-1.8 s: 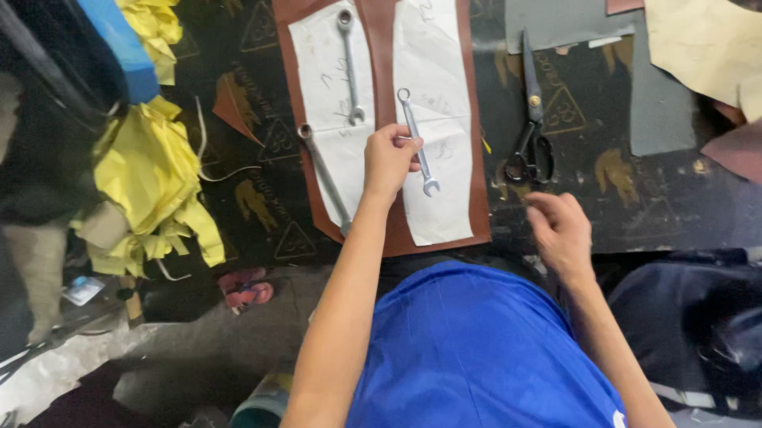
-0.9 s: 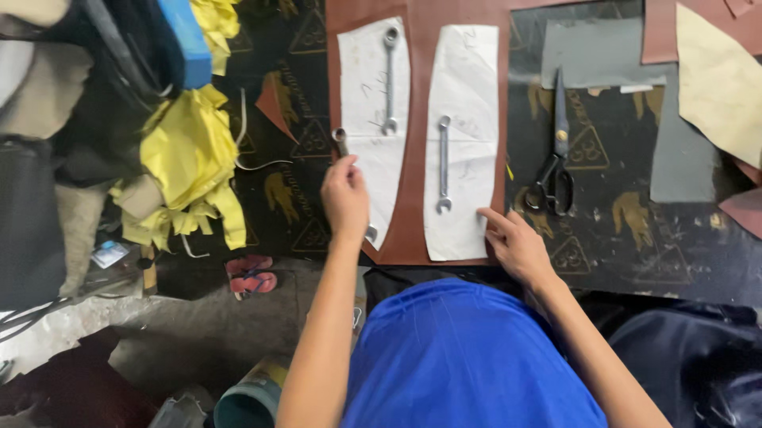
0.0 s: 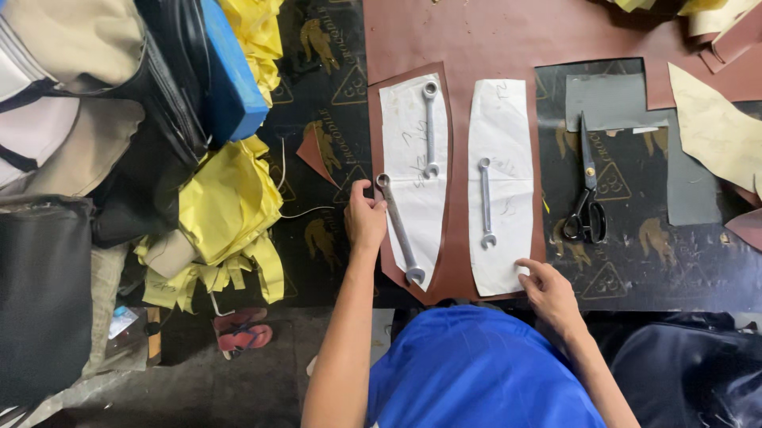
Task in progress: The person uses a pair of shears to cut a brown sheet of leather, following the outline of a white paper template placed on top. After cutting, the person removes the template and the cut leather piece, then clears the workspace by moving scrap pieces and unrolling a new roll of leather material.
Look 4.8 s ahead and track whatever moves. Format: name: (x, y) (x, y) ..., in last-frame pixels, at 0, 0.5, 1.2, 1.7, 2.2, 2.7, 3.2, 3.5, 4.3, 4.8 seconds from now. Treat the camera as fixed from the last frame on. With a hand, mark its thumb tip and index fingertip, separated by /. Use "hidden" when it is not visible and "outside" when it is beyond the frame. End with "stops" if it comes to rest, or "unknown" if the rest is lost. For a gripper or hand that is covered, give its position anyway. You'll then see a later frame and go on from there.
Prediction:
large silver wrench: (399, 229) (397, 232) (402, 203) (533, 224) (448, 232) stops
dark ratcheting wrench: (430, 131) (420, 141) (451, 114) stops
pointed white paper template: (414, 178) (406, 182) (436, 164) (474, 146) stops
pointed brown leather piece: (410, 183) (403, 187) (431, 167) (466, 149) stops
square-ended white paper template: (500, 185) (500, 185) (500, 185) (500, 185) (500, 185) (500, 185) (500, 185) (439, 201) (403, 196) (404, 197)
left hand: (385, 203)/(368, 184) (364, 206)/(355, 189) (411, 211)/(386, 181) (528, 207)/(520, 194) (509, 184)/(507, 167) (513, 144)/(515, 123) (477, 139)/(478, 114) (407, 117)/(409, 101) (363, 120)/(349, 91) (361, 112)/(356, 101)
right hand: (521, 277)/(519, 262) (535, 272)/(532, 256) (580, 251)/(574, 237) (595, 248)/(588, 235) (572, 254)/(565, 234) (552, 249)/(548, 232) (528, 316)/(537, 295) (488, 292)/(497, 272) (464, 286)/(470, 268) (463, 291)/(469, 274)

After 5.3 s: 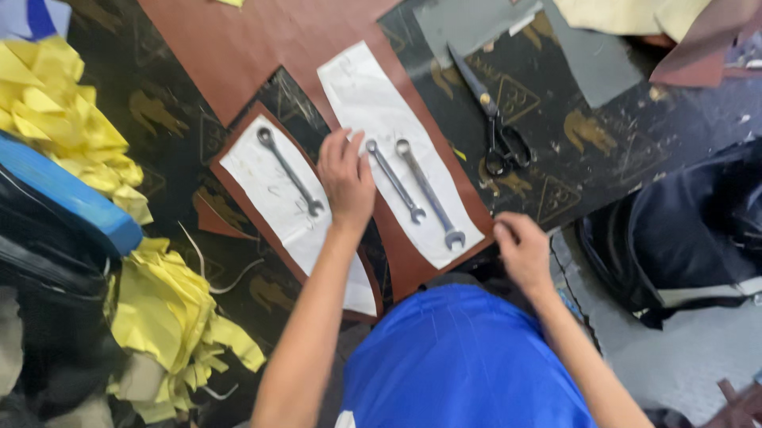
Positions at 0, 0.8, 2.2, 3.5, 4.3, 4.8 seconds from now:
black-handled shears: (491, 112) (552, 102) (532, 303) (527, 308) (493, 292) (484, 281)
left hand: (364, 156)/(361, 135) (445, 227)/(446, 204) (436, 241)/(447, 211) (445, 247)/(453, 209) (442, 250)/(444, 204) (442, 250)/(441, 200)
right hand: (499, 228)/(500, 218) (543, 156)/(560, 140) (552, 347)/(542, 339) (533, 335)/(525, 319) (501, 334)/(491, 322) (487, 321)/(478, 309)

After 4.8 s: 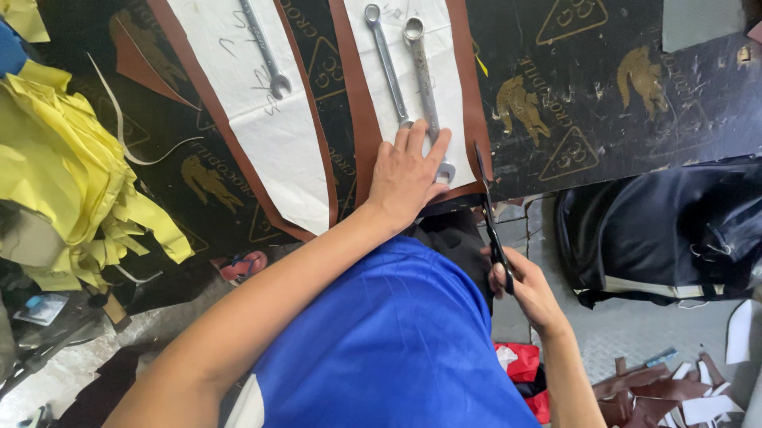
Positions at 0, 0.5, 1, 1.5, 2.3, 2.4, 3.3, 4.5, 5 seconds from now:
black-handled shears: (492, 224) (487, 207) (482, 190) (483, 171) (486, 147) (487, 144) (479, 117) (463, 96) (457, 88)
left hand: (446, 190)/(446, 130) (434, 189)/(447, 130) (433, 189)/(446, 127) (434, 188)/(446, 126) (428, 191)/(444, 132) (430, 191)/(445, 131) (437, 171)/(438, 131) outside (406, 3)/outside
right hand: (493, 266)/(482, 254) (488, 258)/(474, 246) (481, 235)/(468, 226) (481, 218)/(468, 210) (487, 194)/(473, 188) (485, 191)/(472, 186) (478, 162)/(466, 161) (460, 141)/(453, 143) (452, 132)/(445, 141)

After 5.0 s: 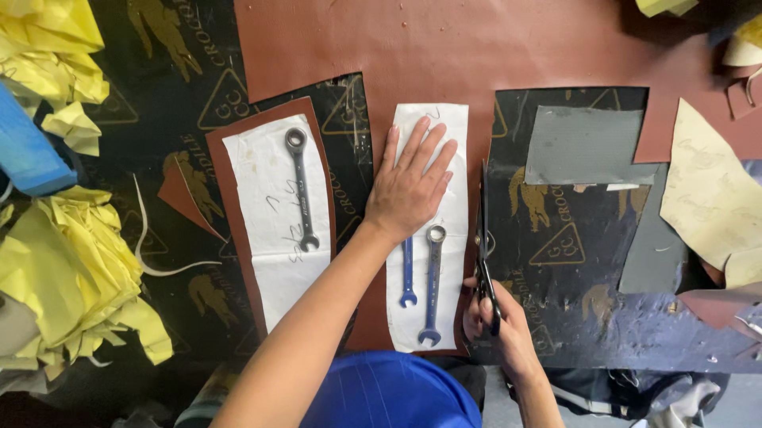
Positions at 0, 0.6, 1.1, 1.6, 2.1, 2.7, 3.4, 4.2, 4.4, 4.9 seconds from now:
black-handled shears: (483, 250) (482, 252) (479, 249) (479, 248) (484, 240) (483, 227) (484, 203) (477, 158) (487, 159) (576, 68)
left hand: (450, 176)/(453, 142) (450, 179)/(452, 146) (447, 177)/(448, 143) (446, 175)/(447, 143) (451, 178)/(451, 144) (448, 178)/(450, 145) (448, 182)/(447, 147) (441, 173)/(440, 138) (443, 172)/(442, 137) (439, 157)/(446, 124)
right hand: (480, 302)/(465, 288) (483, 305)/(463, 286) (475, 300)/(462, 284) (470, 304)/(465, 285) (477, 294)/(464, 281) (477, 276)/(467, 263) (474, 251)/(465, 242) (468, 210)/(457, 205) (488, 213)/(472, 209) (636, 101)/(613, 90)

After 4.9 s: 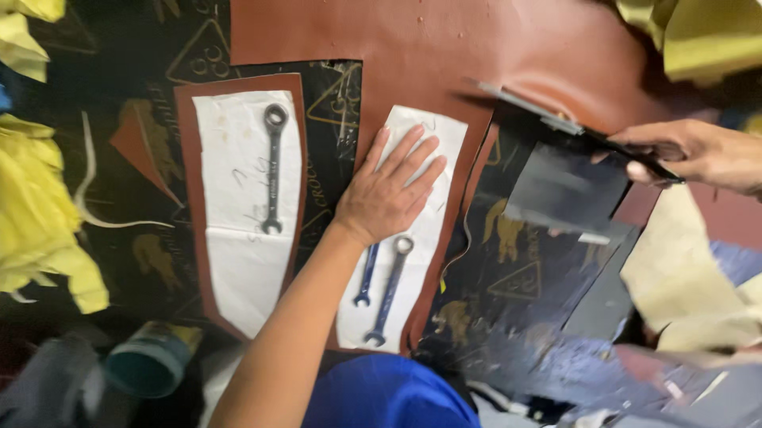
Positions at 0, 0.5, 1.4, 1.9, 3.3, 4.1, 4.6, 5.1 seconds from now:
black-handled shears: (577, 131) (579, 130) (520, 106) (598, 171) (605, 210) (582, 278) (486, 323) (505, 321)
thin brown leather strip: (464, 232) (464, 232) (464, 232) (464, 232) (462, 280) (333, 325) hidden hidden
left hand: (427, 190)/(441, 160) (430, 190)/(447, 161) (434, 193)/(447, 165) (441, 204)/(455, 174) (450, 264)/(464, 252) (271, 368)/(272, 358) (301, 358)/(292, 340) (367, 355)/(381, 331)
right hand: (625, 179)/(606, 161) (636, 172)/(595, 152) (573, 145)/(543, 112) (598, 250)/(578, 233) (646, 251)/(614, 243) (577, 332)/(557, 298) (481, 371)/(481, 351) (496, 359)/(496, 341)

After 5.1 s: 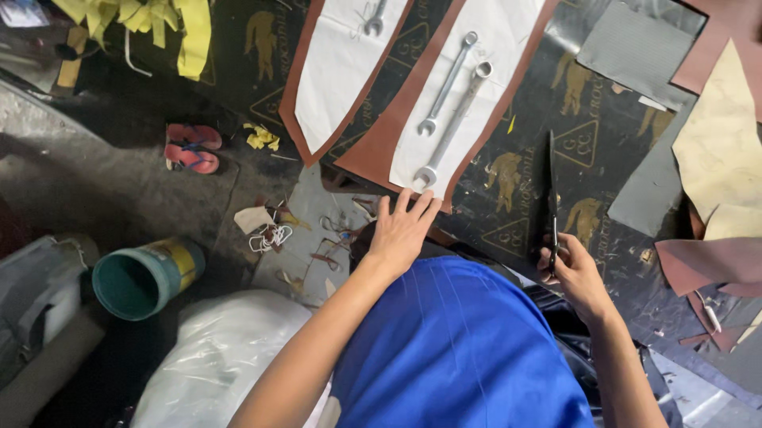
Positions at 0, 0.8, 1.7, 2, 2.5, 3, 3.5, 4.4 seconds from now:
black-handled shears: (554, 212) (468, 290) (444, 283) (442, 281) (437, 260) (456, 270) (404, 287) (384, 257)
left hand: (419, 224)/(438, 195) (419, 215)/(442, 197) (410, 209)/(437, 195) (407, 210)/(434, 196) (404, 211)/(433, 196) (400, 214)/(431, 198) (342, 176)/(355, 159) (330, 182)/(337, 178)
right hand: (544, 250)/(542, 240) (469, 336)/(458, 331) (439, 316)/(438, 302) (435, 309)/(435, 293) (427, 300)/(425, 285) (446, 295)/(441, 281) (403, 330)/(399, 315) (383, 301)/(381, 283)

